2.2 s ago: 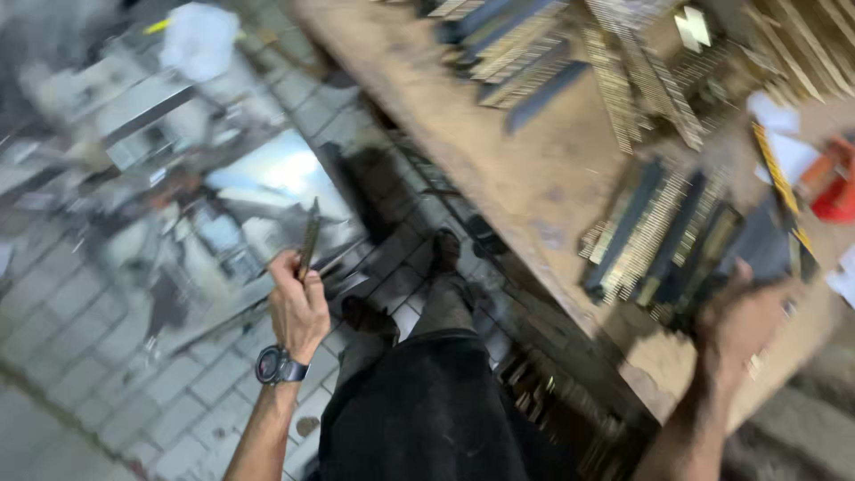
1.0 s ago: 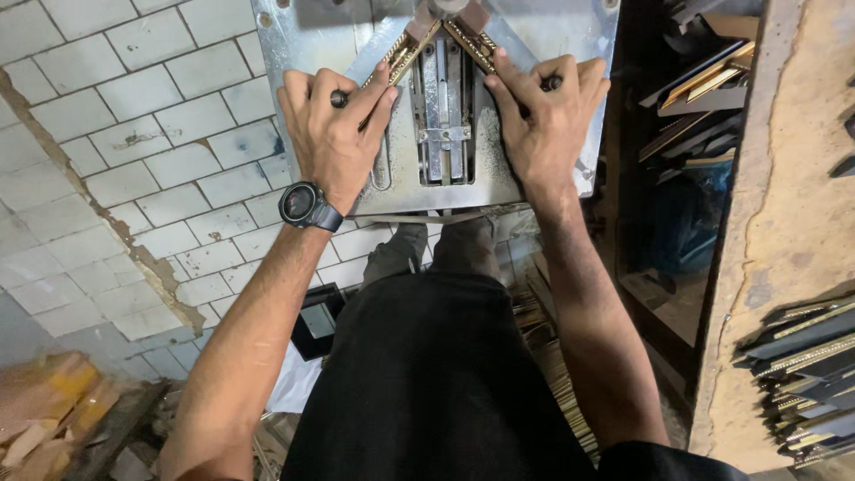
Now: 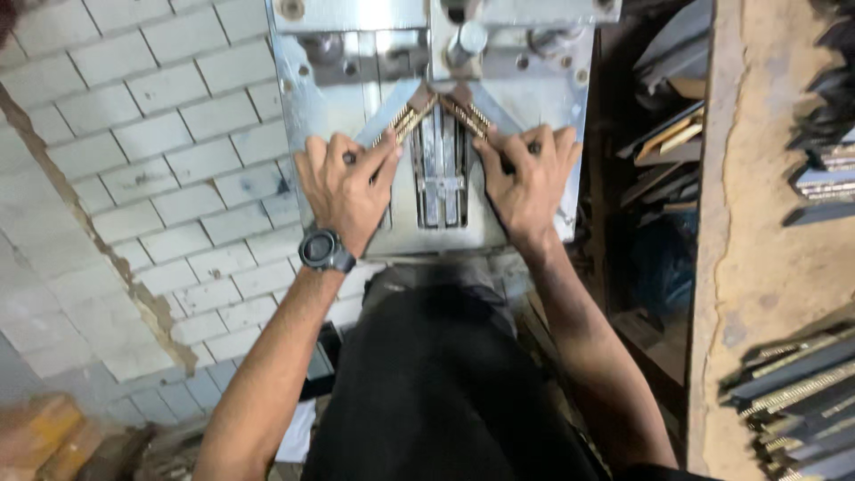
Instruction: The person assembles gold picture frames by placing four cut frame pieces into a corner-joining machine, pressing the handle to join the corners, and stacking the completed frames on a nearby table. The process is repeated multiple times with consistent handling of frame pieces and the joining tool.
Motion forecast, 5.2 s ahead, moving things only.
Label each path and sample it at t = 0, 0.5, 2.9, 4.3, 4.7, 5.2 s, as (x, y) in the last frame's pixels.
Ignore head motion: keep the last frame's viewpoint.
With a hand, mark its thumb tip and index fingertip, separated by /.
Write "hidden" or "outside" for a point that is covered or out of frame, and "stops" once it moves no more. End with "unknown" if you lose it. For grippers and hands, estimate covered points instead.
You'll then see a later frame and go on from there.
gold frame piece: (403, 124) (408, 122) (494, 268) (456, 278) stops
gold frame piece: (478, 127) (498, 139) (567, 278) (535, 293) stops
gold frame piece: hidden hidden (486, 212) (453, 187) (454, 187) (451, 200)
gold frame piece: hidden hidden (570, 232) (530, 175) (534, 176) (535, 195)
left hand: (397, 131)/(392, 114) (380, 146)/(374, 137) (453, 247)/(465, 220) (445, 208)/(441, 195) (448, 212)/(442, 199) (451, 204)/(445, 191)
right hand: (473, 123)/(491, 115) (477, 144)/(494, 132) (616, 269)/(606, 256) (540, 199)/(540, 175) (536, 201)/(547, 187) (539, 197)/(547, 183)

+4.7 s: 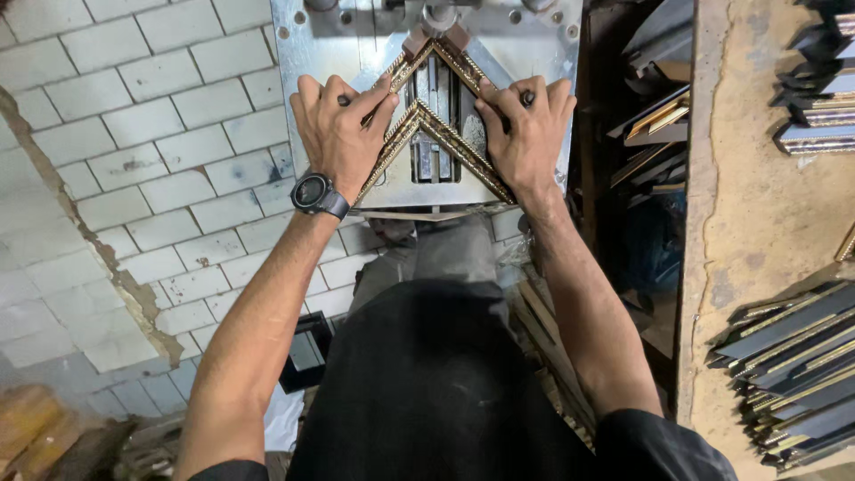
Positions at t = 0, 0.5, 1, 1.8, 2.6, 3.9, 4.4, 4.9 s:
gold frame piece: (464, 152) (464, 152) (439, 173) hidden hidden hidden hidden hidden
gold frame piece: (399, 75) (397, 89) (431, 86) hidden hidden hidden hidden hidden
gold frame piece: (473, 77) (474, 96) (503, 182) hidden hidden hidden hidden hidden
assembled gold picture frame: hidden hidden hidden (440, 107) (432, 107) (428, 130) (425, 128) (428, 102)
left hand: (393, 102)/(388, 86) (397, 95)/(391, 78) (393, 168)/(396, 148) (405, 70)/(400, 50) (399, 97)/(392, 89) (396, 41)/outside (422, 61)/outside (396, 56)/(385, 30)
right hand: (475, 104)/(485, 89) (477, 99)/(484, 84) (470, 128)/(454, 101) (483, 70)/(486, 51) (482, 95)/(494, 91) (500, 88)/(500, 31) (479, 112)/(484, 60) (485, 79)/(490, 54)

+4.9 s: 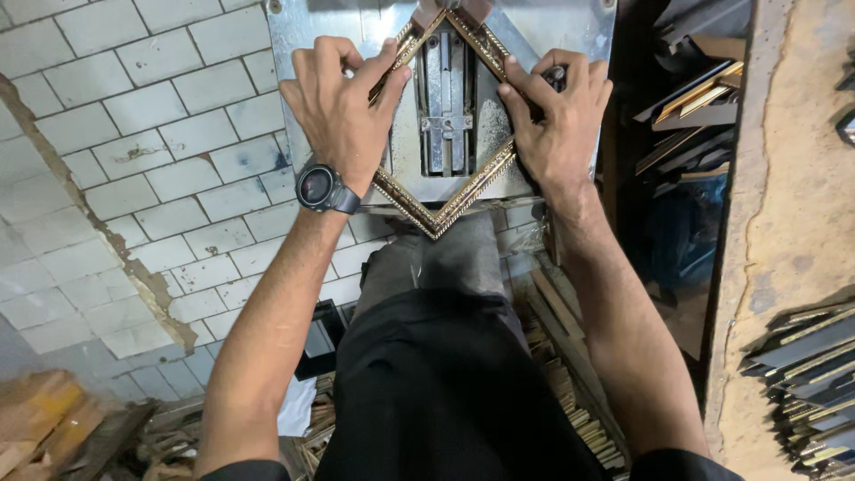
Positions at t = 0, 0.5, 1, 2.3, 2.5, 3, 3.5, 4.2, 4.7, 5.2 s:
assembled gold picture frame: (441, 123) (441, 118) (439, 147) (650, 345) (717, 342) outside (839, 204) hidden hidden hidden
small stack of gold picture frames: hidden hidden hidden outside outside outside (826, 209) (642, 199) (722, 214) outside
left hand: (404, 76)/(391, 49) (400, 77)/(358, 27) (398, 112)/(351, 63) (586, 328)/(573, 297) (671, 318)/(670, 282) outside outside/(848, 123) (655, 182)/(656, 132) (749, 187)/(750, 146) outside
right hand: (504, 94)/(510, 67) (498, 91)/(504, 68) (490, 118)/(495, 95) (691, 431)/(699, 395) (739, 423)/(741, 394) (847, 321)/(852, 314) (848, 261)/(835, 276) (680, 237)/(649, 238) (728, 256)/(751, 267) outside

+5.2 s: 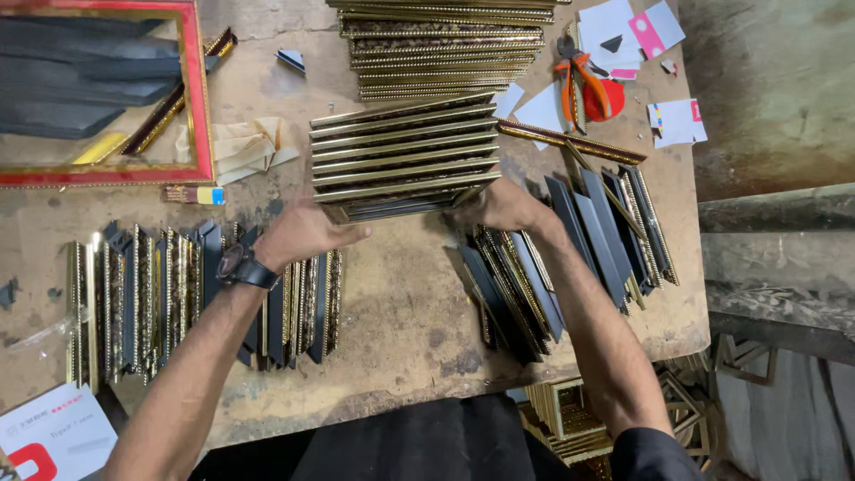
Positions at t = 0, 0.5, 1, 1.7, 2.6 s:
small stack of gold picture frames: (403, 158) (410, 146) (401, 185) (382, 182) (384, 243)
left hand: (368, 227)/(334, 159) (365, 221)/(357, 210) (335, 213)/(329, 231) (328, 206)/(324, 207) (458, 373)/(447, 357)
right hand: (453, 222)/(442, 187) (472, 195)/(457, 169) (473, 183)/(479, 179) (446, 180)/(445, 181) (599, 242)/(596, 220)

